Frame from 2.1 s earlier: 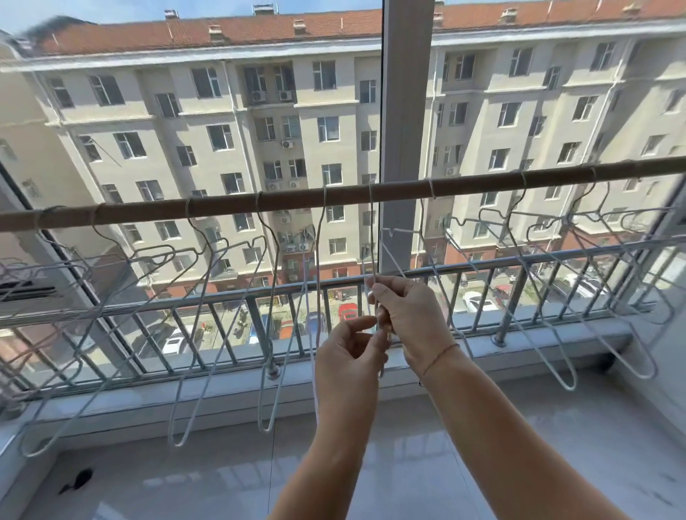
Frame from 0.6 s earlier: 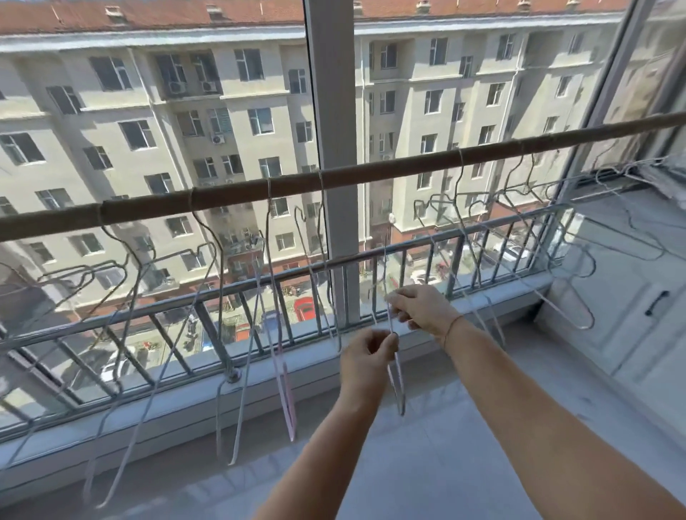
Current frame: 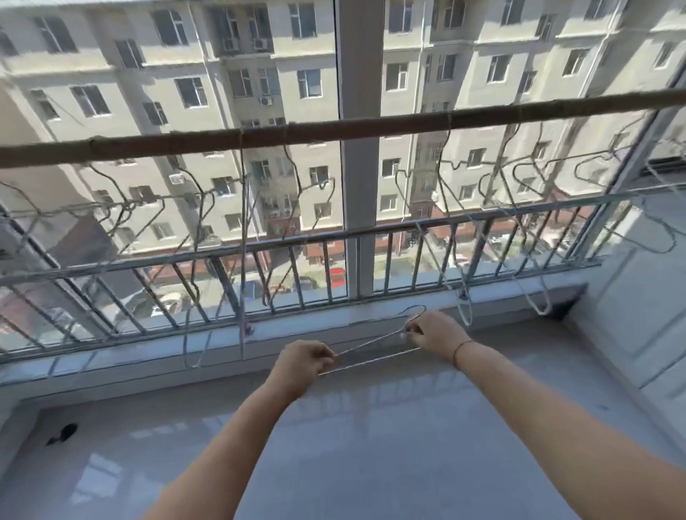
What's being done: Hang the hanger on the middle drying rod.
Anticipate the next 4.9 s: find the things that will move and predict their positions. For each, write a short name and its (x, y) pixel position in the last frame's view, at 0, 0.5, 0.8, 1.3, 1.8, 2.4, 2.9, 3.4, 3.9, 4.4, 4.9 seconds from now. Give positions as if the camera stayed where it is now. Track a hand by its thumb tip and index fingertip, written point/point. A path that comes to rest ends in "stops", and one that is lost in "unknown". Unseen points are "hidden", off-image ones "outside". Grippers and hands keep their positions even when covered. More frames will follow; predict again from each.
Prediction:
white wire hanger: (375, 348) (406, 378) (386, 324) (385, 254) (398, 234) stops
pale pink wire hanger: (442, 231) (442, 231) (442, 231) (442, 231) (498, 218) (506, 218) stops
white wire hanger: (504, 220) (504, 220) (504, 220) (504, 220) (504, 220) (552, 192) (534, 193) (530, 244) (533, 304) (584, 248) (572, 206)
left hand: (332, 361)/(336, 360) (412, 368)/(405, 361) (397, 323)/(401, 312) (394, 231)/(399, 222) (429, 203)/(419, 186) (573, 206)/(550, 186) (565, 193)/(565, 197) (511, 262)/(514, 260) (482, 312)/(488, 311) (627, 281)/(604, 267) (592, 227)/(589, 229)
right hand: (402, 331)/(404, 332) (390, 335)/(392, 349) (388, 272)/(378, 286) (386, 183)/(372, 192) (436, 168)/(431, 160) (550, 189)/(548, 187) (526, 167)/(520, 171) (528, 226)/(525, 229) (566, 291)/(579, 302) (606, 252)/(600, 268) (581, 182)/(570, 198)

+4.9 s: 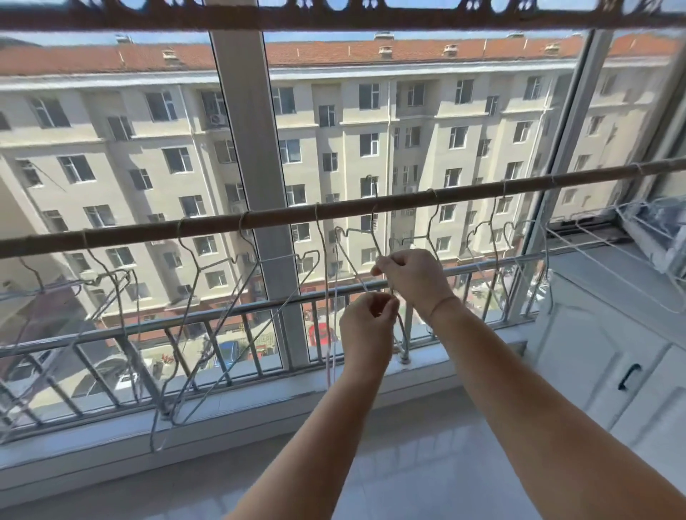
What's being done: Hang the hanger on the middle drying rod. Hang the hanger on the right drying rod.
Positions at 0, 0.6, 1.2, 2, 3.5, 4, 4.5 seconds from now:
white wire hanger: (431, 257) (418, 258) (386, 273) stops
white wire hanger: (493, 257) (493, 257) (484, 254) (439, 294) (433, 283) (419, 270) (387, 275)
left hand: (394, 300)/(396, 301) (403, 257)/(392, 245) (513, 251)/(513, 255) (460, 295)/(467, 295) (518, 283)/(526, 278) (504, 261)/(507, 260) (604, 230)/(593, 218)
right hand: (379, 257)/(371, 272) (418, 229)/(412, 236) (498, 226)/(495, 235) (469, 265)/(470, 264) (510, 240)/(512, 243) (495, 229)/(487, 234) (604, 203)/(597, 198)

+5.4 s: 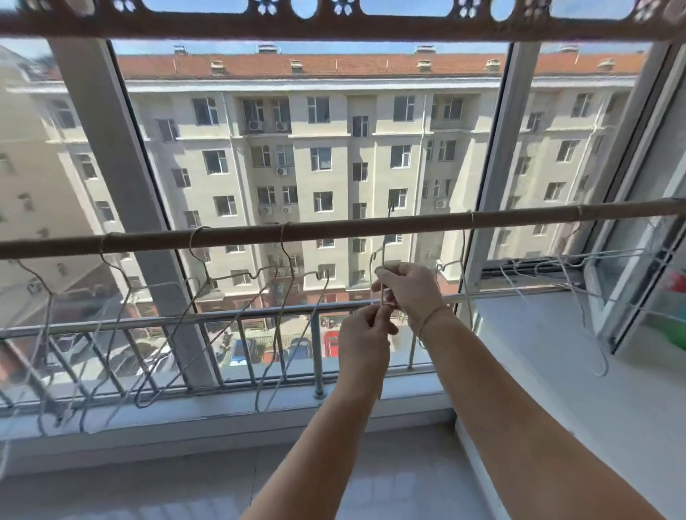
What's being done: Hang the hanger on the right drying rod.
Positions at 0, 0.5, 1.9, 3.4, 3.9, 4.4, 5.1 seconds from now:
pale pink wire hanger: (383, 306) (366, 364) (337, 332) (329, 334) stops
grey wire hanger: (459, 289) (459, 289) (459, 289) (445, 284) (425, 328) (469, 324) (447, 314)
left hand: (387, 303)/(402, 318) (336, 395)/(349, 405) (343, 314)/(345, 307) (466, 268)/(479, 282) (419, 340)/(432, 342) (468, 310)/(466, 308) (458, 316)/(468, 312)
right hand: (381, 272)/(375, 274) (381, 347)/(389, 321) (322, 271)/(316, 279) (453, 248)/(455, 254) (454, 308)/(448, 302) (472, 294)/(469, 297) (439, 277)/(436, 281)

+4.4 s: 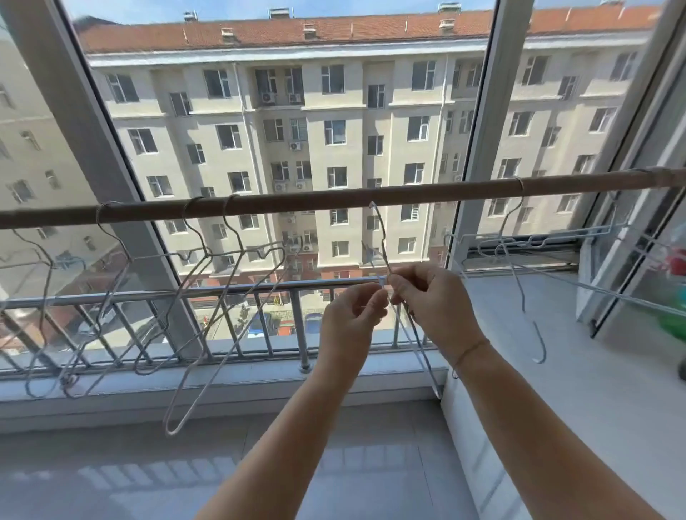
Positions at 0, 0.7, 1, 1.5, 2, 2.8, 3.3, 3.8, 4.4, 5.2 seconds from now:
grey wire hanger: (399, 306) (372, 295) (363, 289) stops
grey wire hanger: hidden (583, 263) (583, 263) (583, 263) (598, 274) (547, 314) (535, 361) (563, 359) (609, 262) (563, 264)
left hand: (386, 291)/(387, 289) (375, 298)/(385, 294) (377, 284)/(354, 260) (605, 263)/(604, 245) (624, 258)/(610, 252) (553, 293)/(554, 290) (515, 338)/(521, 339) (553, 320)/(533, 313) (592, 224)/(600, 224) (611, 246)/(528, 218)
right hand: (389, 275)/(387, 278) (363, 256)/(361, 260) (415, 259)/(412, 258) (660, 251)/(651, 244) (642, 276)/(632, 276) (581, 297)/(562, 304) (553, 349)/(546, 335) (572, 372)/(550, 357) (592, 268)/(591, 240) (637, 273)/(641, 271)

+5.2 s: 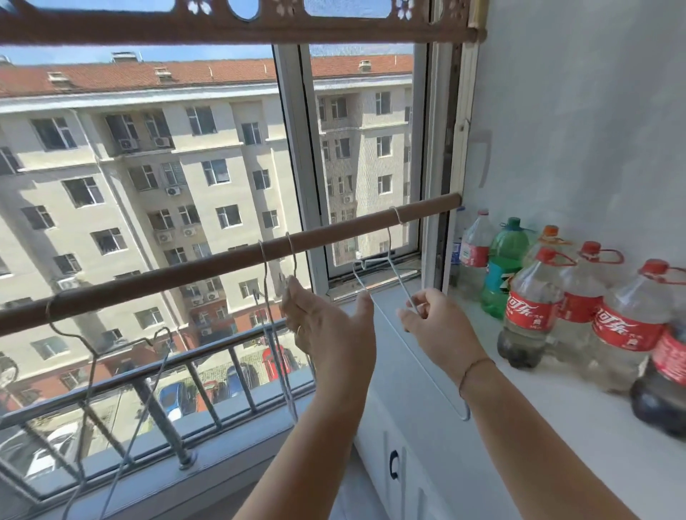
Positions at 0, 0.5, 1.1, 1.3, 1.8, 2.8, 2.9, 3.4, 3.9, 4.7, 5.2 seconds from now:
grey wire hanger: (277, 343) (277, 343) (277, 343) (277, 343) (277, 343) (277, 343) (277, 343) (277, 343) (282, 350) (331, 332) (330, 333)
grey wire hanger: (300, 332) (315, 327) (315, 327) (315, 327) (315, 327) (315, 327) (315, 327) (315, 327) (329, 323) (410, 285) (391, 289)
pale blue wire hanger: (407, 322) (409, 293) (433, 366) (442, 362) (466, 352) (452, 282) (443, 281) (422, 296) stops
left hand: (361, 291)/(287, 276) (391, 250)/(392, 257) (437, 333)/(442, 334) (445, 360)/(450, 357) (463, 317)/(442, 305) (467, 274)/(466, 268) (447, 276)/(453, 268) (249, 305)/(243, 296) (288, 322)/(297, 324) (328, 307)/(341, 317) (328, 305)/(339, 313)
right hand: (398, 306)/(405, 300) (401, 268)/(395, 276) (454, 330)/(447, 331) (489, 332)/(480, 308) (515, 331)/(507, 333) (484, 274)/(472, 264) (481, 271)/(477, 253) (309, 311)/(312, 317) (315, 298)/(314, 305) (411, 267)/(411, 269) (394, 275)/(391, 278)

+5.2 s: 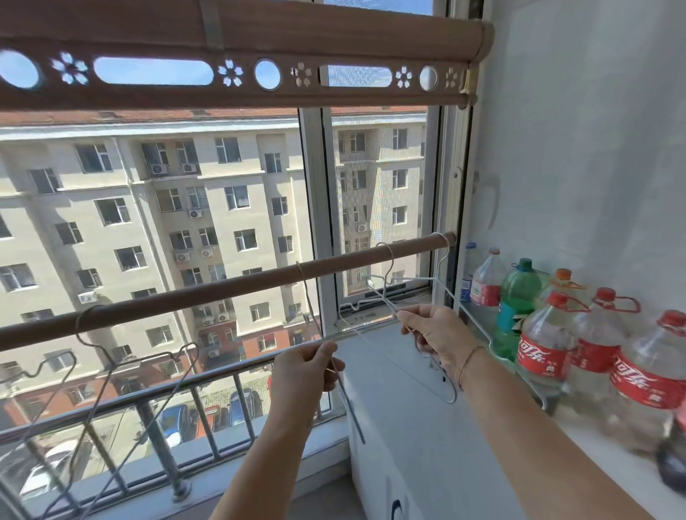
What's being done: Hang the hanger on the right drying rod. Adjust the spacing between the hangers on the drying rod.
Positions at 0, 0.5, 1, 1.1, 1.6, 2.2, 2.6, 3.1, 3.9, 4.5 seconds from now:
pale pink wire hanger: hidden hidden hidden hidden outside (64, 452) (188, 419) (189, 431) (196, 435) (196, 435)
grey wire hanger: (118, 418) (118, 418) (118, 418) (118, 418) (100, 453) (159, 424) (243, 391) (234, 395) (153, 424) hidden
grey wire hanger: (332, 370) (342, 360) (343, 346) (343, 346) (343, 346) (343, 346) (343, 346) (343, 346) hidden hidden
left hand: (332, 342)/(342, 350) (344, 339)/(353, 347) (275, 350)/(284, 350) (225, 359)/(231, 351) outside (1, 430)/(12, 408) (136, 380)/(140, 362) (146, 376)/(147, 359) outside outside
right hand: (399, 314)/(396, 317) (391, 303)/(392, 301) (346, 302)/(346, 289) (289, 326)/(290, 314) (89, 414)/(112, 406) (168, 375)/(161, 368) (244, 352)/(234, 345) (242, 352)/(232, 348) (8, 404)/(9, 386) outside

